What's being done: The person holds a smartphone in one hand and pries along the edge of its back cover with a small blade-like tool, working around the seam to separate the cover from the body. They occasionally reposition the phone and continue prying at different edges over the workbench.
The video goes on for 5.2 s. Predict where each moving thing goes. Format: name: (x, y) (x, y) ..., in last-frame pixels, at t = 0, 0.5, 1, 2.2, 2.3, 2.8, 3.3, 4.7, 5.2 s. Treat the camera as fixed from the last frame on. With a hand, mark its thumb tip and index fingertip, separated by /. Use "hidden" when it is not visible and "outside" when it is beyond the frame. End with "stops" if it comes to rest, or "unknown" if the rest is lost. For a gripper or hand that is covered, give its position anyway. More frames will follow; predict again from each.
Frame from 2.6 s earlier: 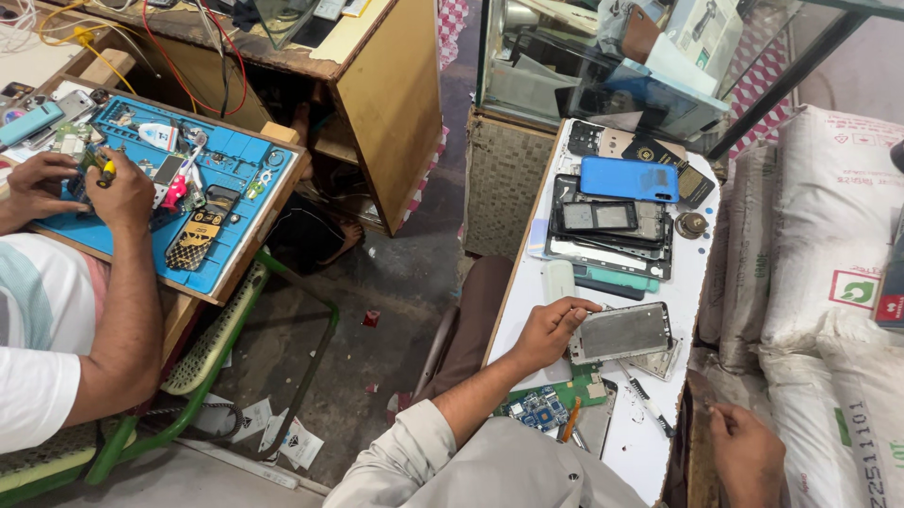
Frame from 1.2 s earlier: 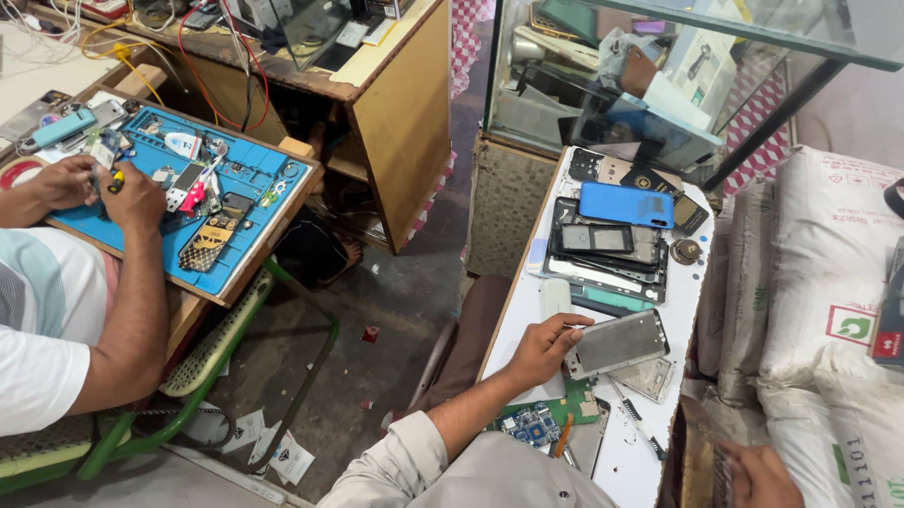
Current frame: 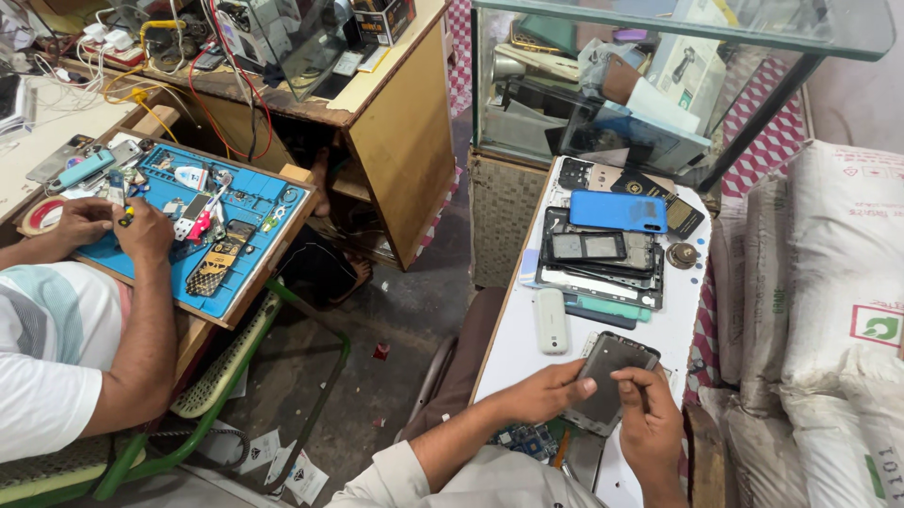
gray smartphone: (610, 381) (588, 359) (589, 359) (590, 362) (590, 362) (597, 365) (606, 361) (594, 352) (588, 353)
left hand: (590, 381)/(605, 371) (575, 351)/(603, 344) (570, 343)/(595, 344) (572, 351)/(596, 345) (574, 352)/(598, 347) (585, 369)/(602, 354) (591, 399)/(605, 353) (576, 372)/(590, 341) (564, 361)/(590, 342)
right hand: (625, 380)/(619, 374) (624, 394)/(624, 385) (609, 380)/(608, 372) (610, 377)/(607, 369) (611, 378)/(608, 370) (620, 376)/(617, 370) (627, 375)/(624, 368) (610, 379)/(608, 370) (607, 381)/(604, 371)

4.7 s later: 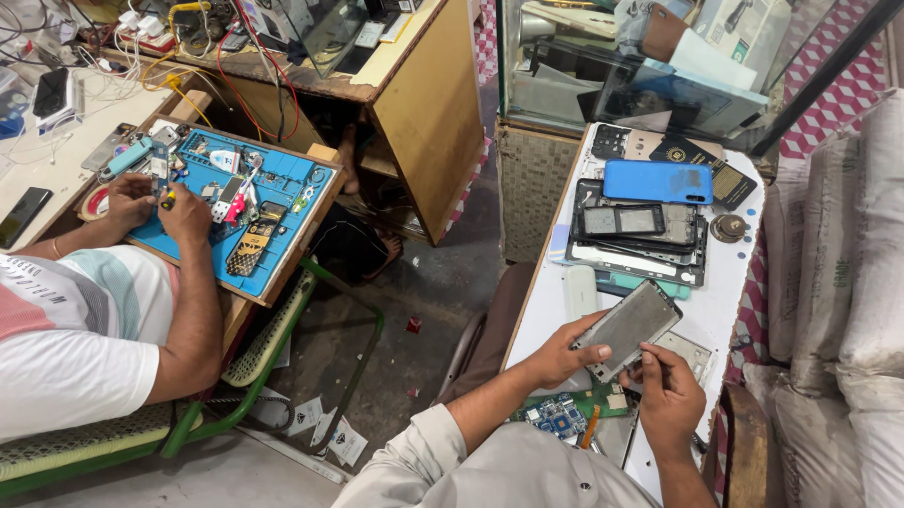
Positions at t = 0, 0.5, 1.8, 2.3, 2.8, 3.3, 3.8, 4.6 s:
left hand: (607, 350)/(623, 318) (595, 339)/(623, 319) (587, 317)/(622, 318) (580, 315)/(624, 319) (570, 320)/(624, 321) (563, 306)/(623, 322) (574, 315)/(623, 330) (573, 328)/(617, 333)

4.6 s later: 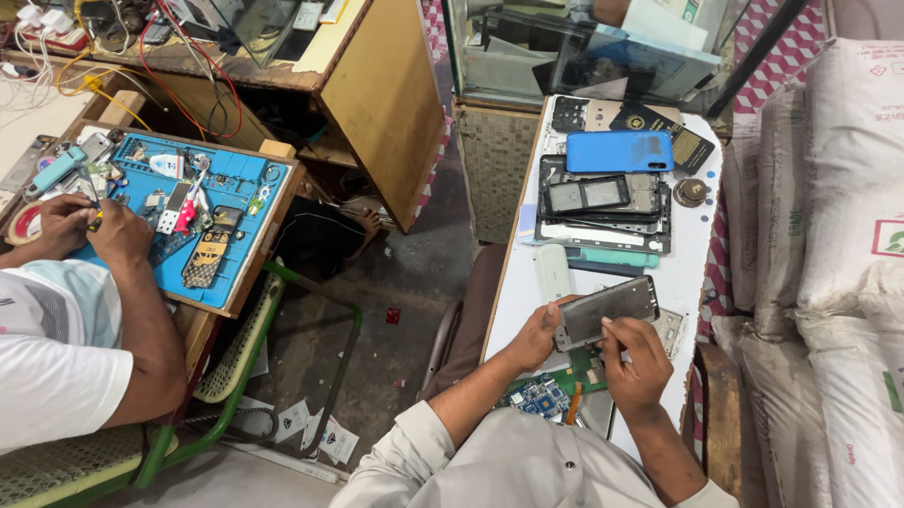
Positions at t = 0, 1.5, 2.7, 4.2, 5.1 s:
small metal prying blade: (616, 339) (603, 344) (640, 319) stops
right hand: (606, 329)/(607, 321) (594, 332)/(595, 322) (629, 321)/(631, 311) stops

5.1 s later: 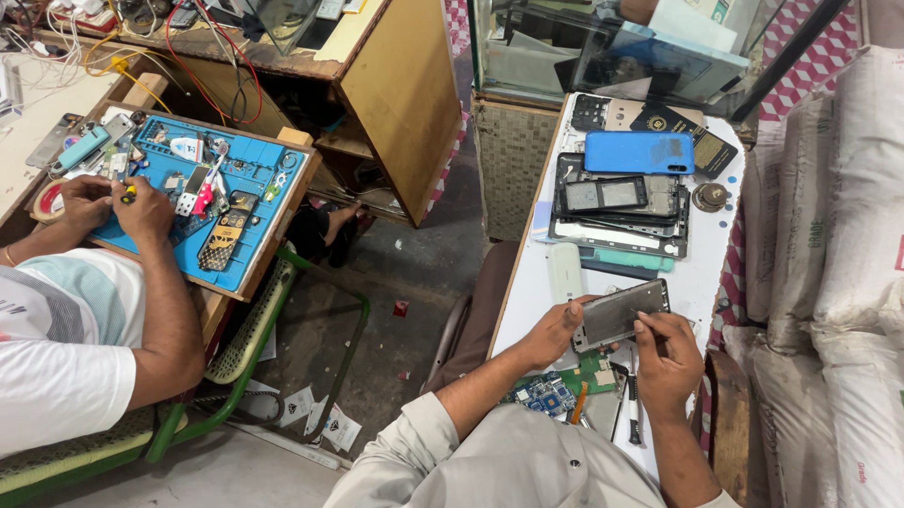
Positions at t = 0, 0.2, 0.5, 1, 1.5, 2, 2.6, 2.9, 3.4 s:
small metal prying blade: (653, 329) (653, 329) (654, 329) (654, 329) (663, 333) (626, 343) stops
right hand: (637, 325)/(640, 316) (637, 326)/(640, 316) (638, 324)/(640, 316) (638, 324)/(642, 316) (649, 328)/(654, 320) (618, 329)/(620, 322) (618, 329)/(622, 322) (617, 330)/(621, 328) (619, 331)/(622, 329)

